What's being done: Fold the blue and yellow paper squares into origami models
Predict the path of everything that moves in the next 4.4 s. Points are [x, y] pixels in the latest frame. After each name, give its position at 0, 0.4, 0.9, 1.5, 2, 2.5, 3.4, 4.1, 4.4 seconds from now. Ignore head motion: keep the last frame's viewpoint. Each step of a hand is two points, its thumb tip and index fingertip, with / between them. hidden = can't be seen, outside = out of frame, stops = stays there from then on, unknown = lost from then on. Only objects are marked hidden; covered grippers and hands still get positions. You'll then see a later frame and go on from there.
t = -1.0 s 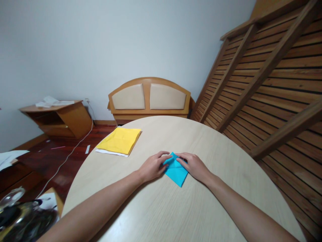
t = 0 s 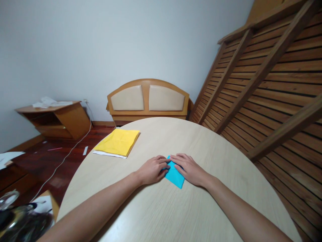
right hand: [174, 166]/[167, 158] [175, 166]/[169, 156] [176, 165]/[174, 149] [180, 161]/[185, 147] [178, 162]/[182, 148] [175, 165]/[180, 150] [176, 165]/[179, 152] [180, 157]/[184, 149] [179, 160]/[182, 150]

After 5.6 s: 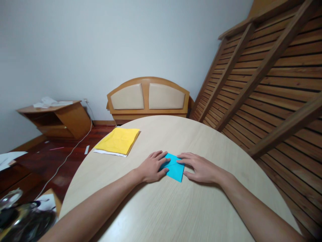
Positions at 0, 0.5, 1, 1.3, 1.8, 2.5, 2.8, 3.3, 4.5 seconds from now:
blue origami paper: [174, 167] [173, 167] [173, 165] [173, 164] [172, 162] [176, 157] [177, 158] [174, 147] [174, 172]
left hand: [168, 172]/[171, 161] [170, 180]/[171, 160] [170, 172]/[171, 160] [170, 176]/[171, 160] [167, 174]/[171, 161] [165, 159]/[167, 158] [165, 155]/[166, 157] [169, 156]/[165, 156] [168, 156]/[167, 157]
right hand: [185, 173]/[176, 163] [183, 183]/[175, 167] [181, 180]/[172, 164] [181, 167]/[175, 165] [183, 163]/[175, 162] [184, 157]/[184, 160] [185, 153]/[181, 153] [180, 149]/[178, 148] [178, 160]/[182, 162]

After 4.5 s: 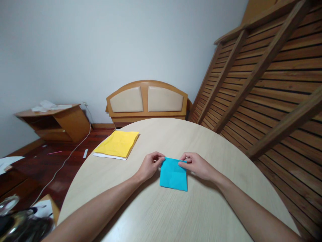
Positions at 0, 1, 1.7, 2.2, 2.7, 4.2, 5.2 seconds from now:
blue origami paper: [174, 174] [178, 191] [177, 187] [180, 182] [179, 180] [176, 170] [175, 164]
left hand: [167, 158]/[166, 160] [172, 169]/[172, 168] [171, 169]/[171, 163] [170, 171]/[172, 165] [170, 169]/[173, 165] [168, 175]/[169, 172] [167, 167]/[167, 169]
right hand: [177, 162]/[181, 164] [173, 173]/[172, 174] [171, 168]/[170, 168] [175, 164]/[175, 163] [174, 163]/[174, 160] [180, 191]/[173, 171] [175, 167]/[178, 171]

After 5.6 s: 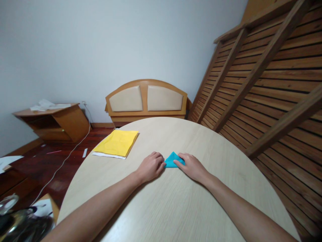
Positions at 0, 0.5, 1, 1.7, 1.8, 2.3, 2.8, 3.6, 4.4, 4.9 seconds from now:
left hand: [166, 164]/[165, 165] [166, 164]/[164, 165] [166, 164]/[164, 165] [166, 171]/[168, 170] [168, 171]/[168, 171] [166, 170]/[165, 170] [165, 165]/[163, 166] [164, 163]/[163, 165] [168, 169]/[171, 169] [169, 171]/[173, 170]
right hand: [174, 161]/[177, 163] [175, 162]/[174, 155] [175, 162]/[174, 157] [177, 171]/[170, 164] [178, 171]/[171, 169] [176, 169]/[171, 168] [172, 163]/[175, 164] [173, 162]/[177, 163] [172, 163]/[176, 162] [179, 162]/[184, 162]

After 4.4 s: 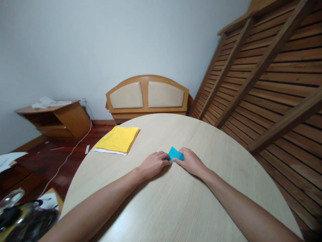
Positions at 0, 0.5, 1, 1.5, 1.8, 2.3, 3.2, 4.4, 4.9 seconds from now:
left hand: [169, 165]/[172, 165] [170, 167]/[174, 165] [169, 169]/[176, 166] [168, 170]/[177, 165] [170, 172]/[179, 167] [170, 172]/[177, 166] [163, 171]/[164, 172] [167, 171]/[170, 172] [167, 172]/[170, 172]
right hand: [173, 158]/[177, 158] [180, 157]/[185, 158] [186, 155]/[188, 157] [177, 165]/[169, 156] [177, 160]/[169, 153] [176, 159]/[170, 151] [175, 161]/[169, 152] [179, 159]/[173, 152] [193, 152]/[185, 145]

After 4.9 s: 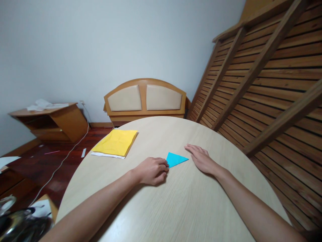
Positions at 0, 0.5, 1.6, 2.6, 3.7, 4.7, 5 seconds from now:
left hand: [166, 175]/[168, 175] [166, 175]/[167, 176] [164, 166]/[168, 166] [166, 162]/[167, 163] [165, 161]/[166, 154] [167, 162]/[169, 154] [168, 163]/[168, 158]
right hand: [191, 154]/[183, 147] [170, 167]/[165, 157] [173, 168]/[169, 160] [173, 166]/[168, 162] [176, 159]/[169, 155] [176, 155]/[170, 154] [175, 155]/[170, 154]

